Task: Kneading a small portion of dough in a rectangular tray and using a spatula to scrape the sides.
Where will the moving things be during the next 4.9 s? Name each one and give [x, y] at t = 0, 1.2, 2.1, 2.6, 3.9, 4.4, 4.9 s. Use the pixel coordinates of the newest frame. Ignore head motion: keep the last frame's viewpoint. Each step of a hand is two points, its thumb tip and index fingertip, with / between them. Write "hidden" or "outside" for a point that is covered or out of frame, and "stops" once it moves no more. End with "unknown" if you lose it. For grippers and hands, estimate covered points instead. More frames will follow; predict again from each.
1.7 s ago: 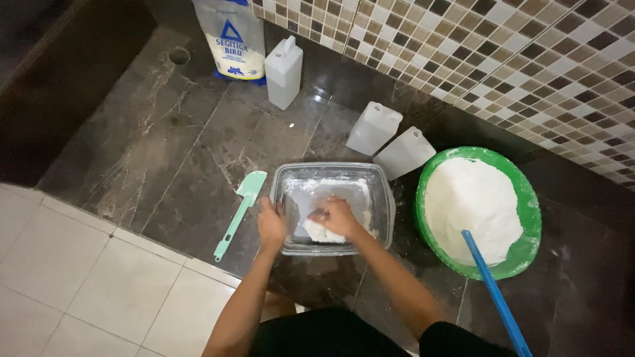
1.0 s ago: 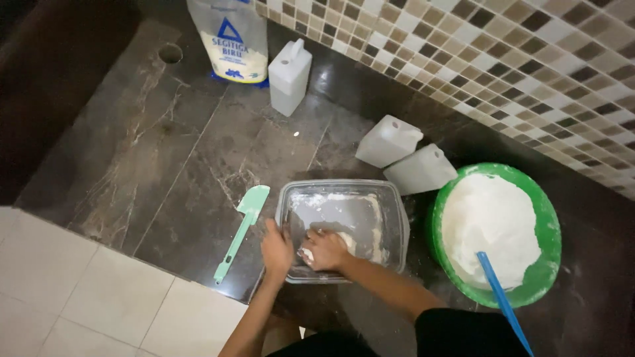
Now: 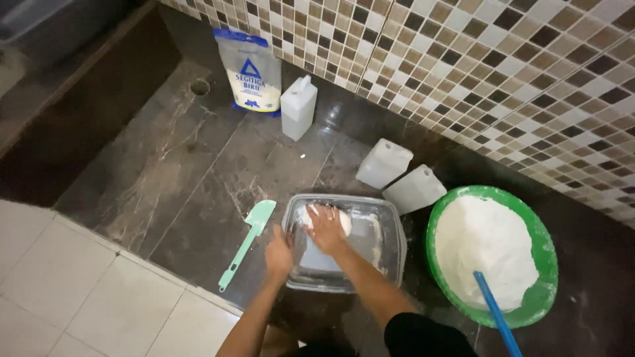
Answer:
clear rectangular tray: [343, 243] [346, 244] [345, 242] [344, 249] [339, 237] [342, 241] [338, 266]
lump of white dough: [327, 220] [354, 255] [347, 262] [338, 257] [335, 239] [344, 245] [343, 275]
left hand: [287, 233]/[285, 235] [292, 234]/[289, 235] [293, 232]/[289, 232] [288, 236]/[285, 236] [287, 238]/[281, 244] [315, 295]/[299, 280] [298, 245]/[298, 246]
right hand: [306, 226]/[308, 206] [342, 254]/[348, 240] [320, 260]/[325, 260] [315, 249]/[321, 245] [312, 233]/[319, 238] [340, 224]/[345, 214] [335, 267]/[341, 258]

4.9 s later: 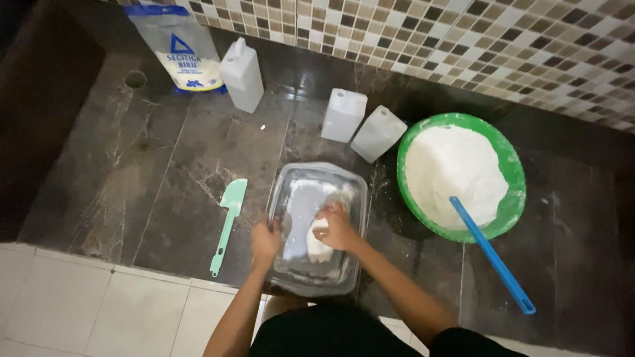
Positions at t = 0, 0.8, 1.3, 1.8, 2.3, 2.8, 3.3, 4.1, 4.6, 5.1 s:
clear rectangular tray: [316, 229] [315, 222] [316, 213] [315, 211] [314, 211] [313, 209] [316, 216] [315, 211] stops
lump of white dough: [323, 236] [316, 222] [322, 215] [317, 225] [314, 236] [314, 229] [302, 224] [320, 209] [329, 215] [315, 215]
right hand: [315, 231]/[319, 221] [286, 217]/[291, 217] [304, 243]/[298, 229] [308, 209]/[312, 200] [309, 226]/[315, 217] [292, 245]/[296, 227] [298, 203]/[303, 197] [313, 231]/[303, 221] [312, 227]/[308, 207] [310, 195]/[313, 194]

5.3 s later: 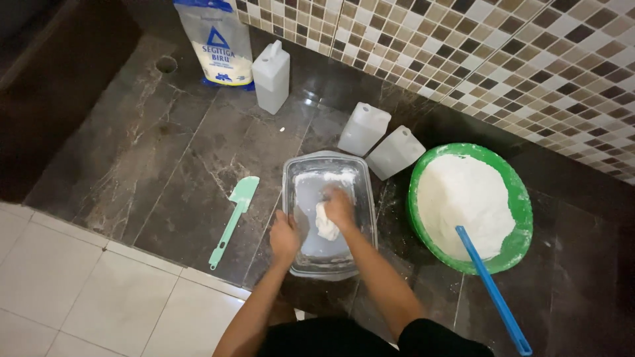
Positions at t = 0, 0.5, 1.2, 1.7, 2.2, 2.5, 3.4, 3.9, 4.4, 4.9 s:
clear rectangular tray: [328, 215] [328, 214] [331, 214] [330, 213] [328, 217] [333, 222] [327, 221] [327, 218] [327, 221] [330, 241]
lump of white dough: [327, 220] [326, 219] [334, 215] [327, 212] [346, 246] [342, 258] [321, 217] [314, 215] [314, 213] [317, 242]
left hand: [288, 218]/[288, 222] [289, 217]/[289, 224] [290, 219]/[290, 224] [291, 221]/[290, 225] [294, 211]/[285, 213] [293, 203]/[292, 206] [284, 221]/[283, 222] [285, 221]/[284, 225] [286, 221]/[280, 221] [313, 292]/[318, 295]
right hand: [323, 197]/[323, 197] [316, 194]/[319, 194] [325, 242]/[319, 231] [312, 225]/[319, 220] [331, 235]/[335, 221] [331, 246]/[337, 242] [324, 227]/[323, 226] [306, 217]/[310, 210] [305, 202]/[309, 198] [348, 241]/[351, 239]

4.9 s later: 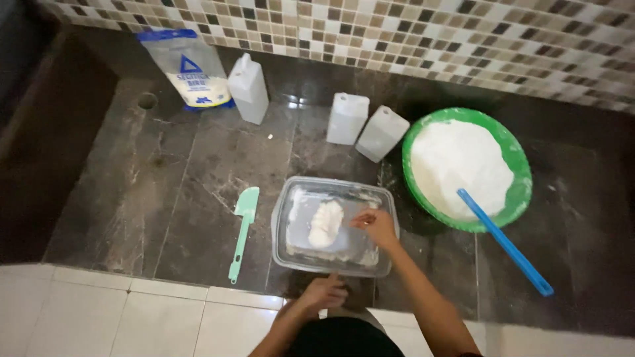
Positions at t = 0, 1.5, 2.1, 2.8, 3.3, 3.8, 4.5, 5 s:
clear rectangular tray: [334, 227] [345, 240] stops
left hand: [331, 279]/[335, 280] [299, 268]/[294, 272] stops
right hand: [351, 222]/[353, 220] [350, 226]/[344, 220] [353, 232]/[348, 219] [354, 237]/[349, 220] [355, 232]/[349, 217] stops

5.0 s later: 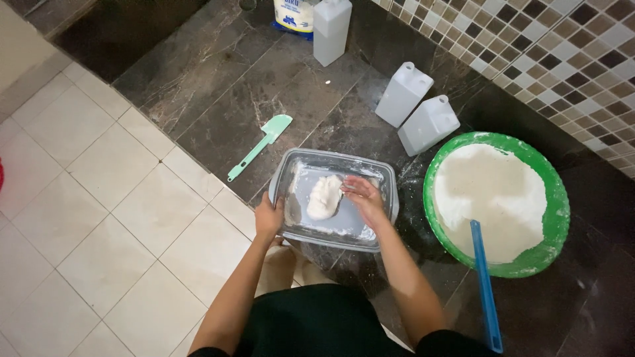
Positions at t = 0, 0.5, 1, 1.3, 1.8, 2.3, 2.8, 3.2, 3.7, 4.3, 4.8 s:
lump of white dough: [324, 197] [324, 197] [324, 197] [324, 197] [324, 197] [324, 197] [324, 197] [324, 197] [321, 194] [342, 186] [331, 193]
left hand: [280, 198]/[274, 200] [279, 197]/[275, 198] [280, 198]/[274, 198] [279, 198]/[275, 200] [280, 198]/[274, 200] [279, 198]/[274, 200] [279, 198]/[274, 201] [280, 198]/[275, 200] [276, 198]/[271, 199] [277, 197]/[267, 195] [276, 177]/[273, 179]
right hand: [347, 197]/[350, 178] [344, 197]/[349, 180] [347, 190]/[348, 186] [345, 192]/[346, 189] [342, 195]/[345, 190] [347, 194]/[350, 179] [345, 197]/[350, 180] [342, 197]/[345, 185] [300, 207]/[305, 201] [365, 167]/[357, 163] [325, 199]/[325, 181]

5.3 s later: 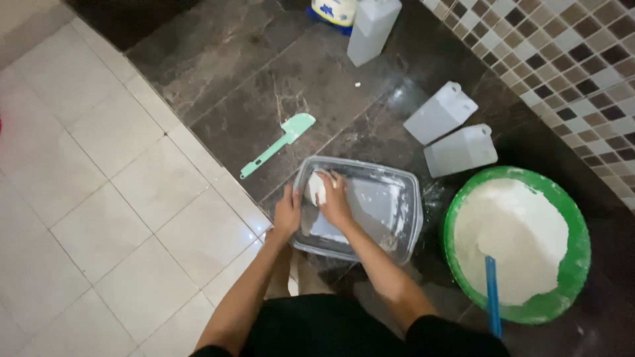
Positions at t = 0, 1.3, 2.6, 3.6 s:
lump of white dough: [321, 187] [326, 214] [347, 209] [339, 214]
right hand: [318, 195]/[318, 175] [322, 225]/[314, 207] [331, 208]/[335, 210] [331, 194]/[333, 193]

